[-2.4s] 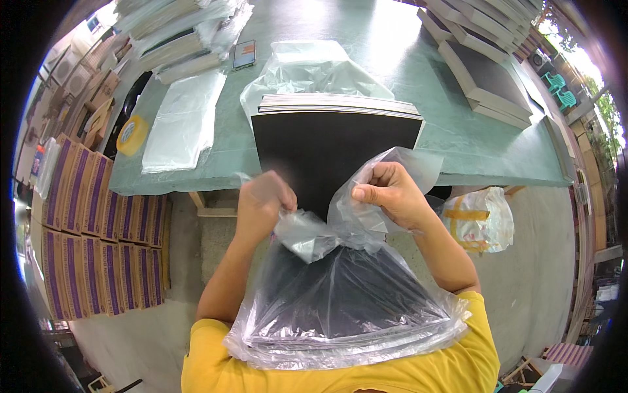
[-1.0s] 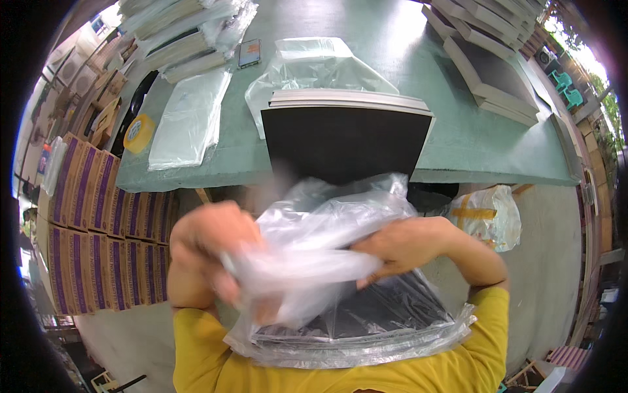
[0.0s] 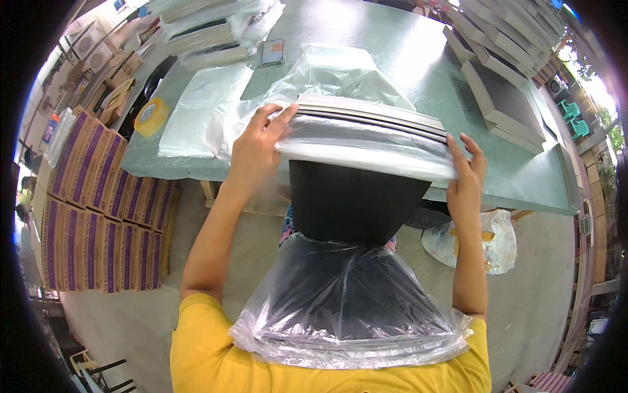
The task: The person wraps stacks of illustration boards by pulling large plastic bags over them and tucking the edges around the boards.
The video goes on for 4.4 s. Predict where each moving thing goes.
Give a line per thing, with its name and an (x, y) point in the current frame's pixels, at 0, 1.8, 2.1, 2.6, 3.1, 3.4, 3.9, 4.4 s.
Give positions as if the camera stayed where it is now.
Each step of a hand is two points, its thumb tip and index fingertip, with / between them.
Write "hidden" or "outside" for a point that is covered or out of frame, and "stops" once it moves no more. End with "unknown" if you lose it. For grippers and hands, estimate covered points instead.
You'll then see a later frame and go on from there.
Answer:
clear plastic bag: (365, 149) (340, 292) (349, 298) stops
clear plastic bag: (235, 123) (255, 222) (294, 225) (339, 222) (352, 207) (341, 183) (370, 220) (363, 228)
black and white illustration board: (358, 192) (341, 293) (351, 296) stops
left hand: (271, 142)/(294, 108) (320, 315)/(323, 304) (343, 240)/(337, 235) (345, 205)/(338, 196) (326, 186)/(318, 194) (308, 166)/(313, 172) (365, 221)/(360, 216) (366, 213)/(360, 211)
right hand: (460, 176)/(452, 138) (378, 332)/(347, 313) (351, 259)/(355, 250) (369, 225)/(368, 210) (415, 176)/(396, 170) (376, 200)/(374, 199) (373, 196)/(370, 194) (359, 200)/(369, 212)

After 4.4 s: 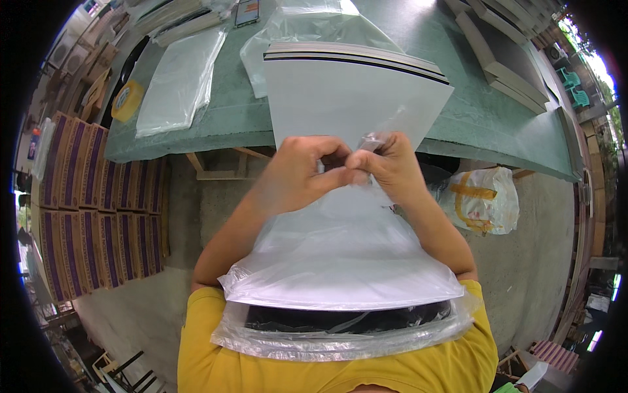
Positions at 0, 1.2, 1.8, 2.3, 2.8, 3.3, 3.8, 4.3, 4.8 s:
clear plastic bag: (351, 187) (363, 173) (364, 193) (368, 199) (336, 116) (355, 112) (344, 206) (339, 264) (338, 247)
bunch of clear plastic bags: (316, 25) (316, 25) (316, 25) (316, 25) (316, 25) (316, 25) (316, 25) (316, 25) (306, 33)
black and white illustration board: (348, 116) (348, 116) (348, 116) (348, 116) (348, 116) (339, 149) (344, 206) (347, 265) (348, 243)
left hand: (354, 169)/(347, 168) (353, 170)/(351, 168) (300, 148)/(306, 162) (281, 271)/(285, 254) (241, 144)/(241, 140) (237, 111)/(258, 79) (279, 200)/(280, 196) (316, 226)/(321, 215) (279, 78)/(275, 74)
right hand: (345, 155)/(358, 169) (382, 156)/(380, 138) (413, 249)/(390, 250) (399, 214)/(407, 197) (455, 118)/(457, 86) (468, 144)/(467, 117) (389, 200)/(389, 198) (364, 241)/(350, 233) (357, 218)/(354, 212)

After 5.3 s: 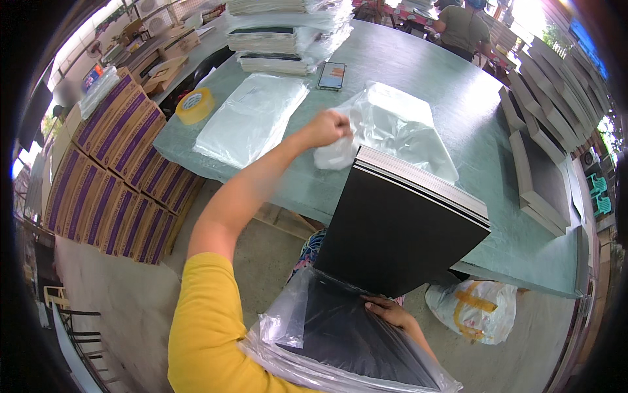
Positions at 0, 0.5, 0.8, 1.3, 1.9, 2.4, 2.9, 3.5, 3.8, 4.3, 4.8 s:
bunch of clear plastic bags: (388, 128) (394, 124) (470, 89) (360, 273) (358, 245) (349, 234) (330, 258) (282, 241) (308, 256) (312, 264) (306, 258)
clear plastic bag: hidden hidden hidden hidden hidden hidden (410, 264) (388, 297) (388, 301) (385, 306) (384, 306)
left hand: (349, 135)/(347, 132) (401, 85)/(404, 68) (362, 179)/(373, 142) (310, 264)/(309, 254) (348, 224)/(353, 211) (381, 293)/(386, 254) (319, 255)/(325, 249) (310, 268)/(318, 269) (325, 296)/(330, 304) (383, 298)/(381, 297) (381, 295)/(375, 289)
right hand: (366, 307)/(363, 298) (368, 302)/(366, 297) (382, 301)/(383, 293) (423, 277)/(423, 262) (390, 301)/(400, 283) (370, 278)/(370, 271) (452, 261)/(447, 255) (427, 290)/(418, 288) (411, 299)/(407, 296) (395, 287)/(384, 289) (399, 288)/(398, 289)

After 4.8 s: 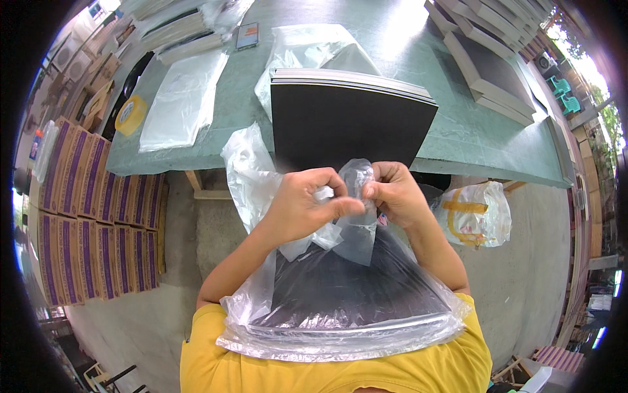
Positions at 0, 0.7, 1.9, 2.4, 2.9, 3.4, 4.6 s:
bunch of clear plastic bags: (263, 192) (231, 172) (223, 168) (234, 167) (240, 184) (259, 226) (328, 188)
clear plastic bag: (356, 211) (314, 162) (326, 202) (340, 117) (348, 201) (345, 270) (352, 283)
black and white illustration board: (345, 136) (345, 136) (345, 136) (333, 166) (347, 217) (344, 270) (352, 283)
left hand: (348, 200)/(341, 198) (344, 191)/(333, 161) (268, 221)/(264, 216) (248, 109)/(258, 78) (232, 207)/(253, 168) (275, 213)/(273, 203) (314, 159)/(312, 153)
right hand: (363, 186)/(364, 190) (362, 187)/(363, 194) (391, 224)/(386, 219) (443, 140)/(437, 93) (465, 213)/(451, 190) (398, 208)/(397, 203) (372, 238)/(368, 199)

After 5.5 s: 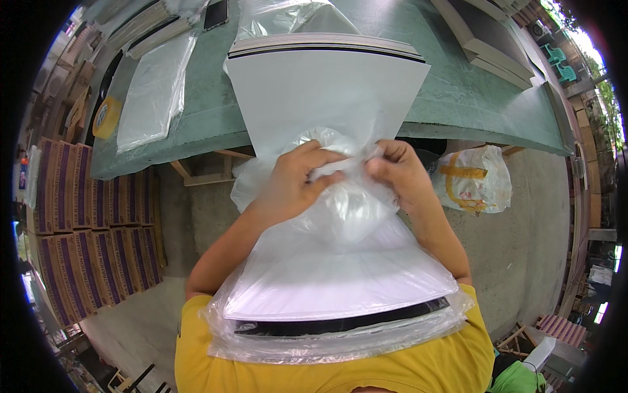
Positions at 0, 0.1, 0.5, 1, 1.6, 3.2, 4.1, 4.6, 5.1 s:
bunch of clear plastic bags: (329, 192) (312, 189) (202, 171) (254, 207) (192, 170) (236, 167) (172, 174) (217, 175) (198, 187)
clear plastic bag: hidden (381, 176) (330, 181) (344, 190) (308, 147) (374, 179) (308, 180) (330, 92) (324, 141)
black and white illustration board: (326, 108) (326, 108) (326, 108) (326, 108) (326, 108) (326, 108) (326, 108) (328, 131) (326, 158)
left hand: (330, 187)/(336, 159) (280, 175)/(286, 159) (185, 161)/(184, 163) (352, 197)/(330, 185) (183, 110)/(178, 113) (274, 250)/(275, 250) (235, 191)/(235, 184) (197, 101)/(208, 69) (184, 159)/(190, 130)
right hand: (371, 167)/(362, 162) (412, 152)/(399, 144) (391, 166)/(383, 170) (356, 158)/(353, 167) (359, 178)/(365, 179) (413, 154)/(411, 148) (408, 210)/(402, 202) (436, 110)/(423, 77) (456, 146)/(445, 124)

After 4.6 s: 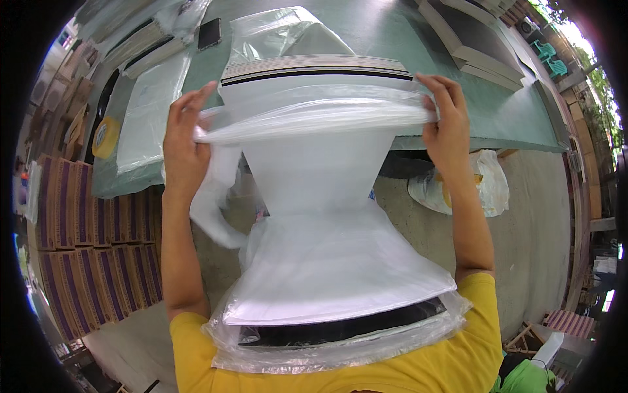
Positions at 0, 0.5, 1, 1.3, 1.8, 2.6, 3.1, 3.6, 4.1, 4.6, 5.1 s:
bunch of clear plastic bags: (216, 196) (198, 209) (217, 226) (223, 231) (224, 213) (314, 183) (332, 198) (337, 203) (305, 192) (279, 232) (257, 212)
clear plastic bag: (319, 115) (316, 163) (335, 200) (331, 277) (333, 285) (334, 293) stops
clear plastic bag: hidden hidden hidden hidden hidden hidden hidden hidden (376, 190) (348, 240) (347, 246)
black and white illustration board: (319, 152) (318, 179) (336, 202) (331, 277) (333, 285) (334, 293) stops
left hand: (194, 125)/(203, 94) (184, 182)/(188, 155) (270, 229)/(273, 225) (233, 204)/(238, 197) (301, 199)/(302, 194) (286, 165)/(267, 139) (331, 198)/(329, 159) (312, 196)/(312, 159) (279, 175)/(277, 168) (308, 199)/(297, 192) (345, 198)/(328, 197)
right hand: (425, 123)/(410, 92) (445, 158)/(434, 137) (370, 207)/(371, 206) (418, 180)/(398, 173) (334, 241)/(341, 230) (368, 243)/(351, 197) (349, 178)/(348, 183) (431, 162)/(408, 182) (409, 154)/(397, 167) (365, 201)/(368, 193) (352, 186)/(354, 199)

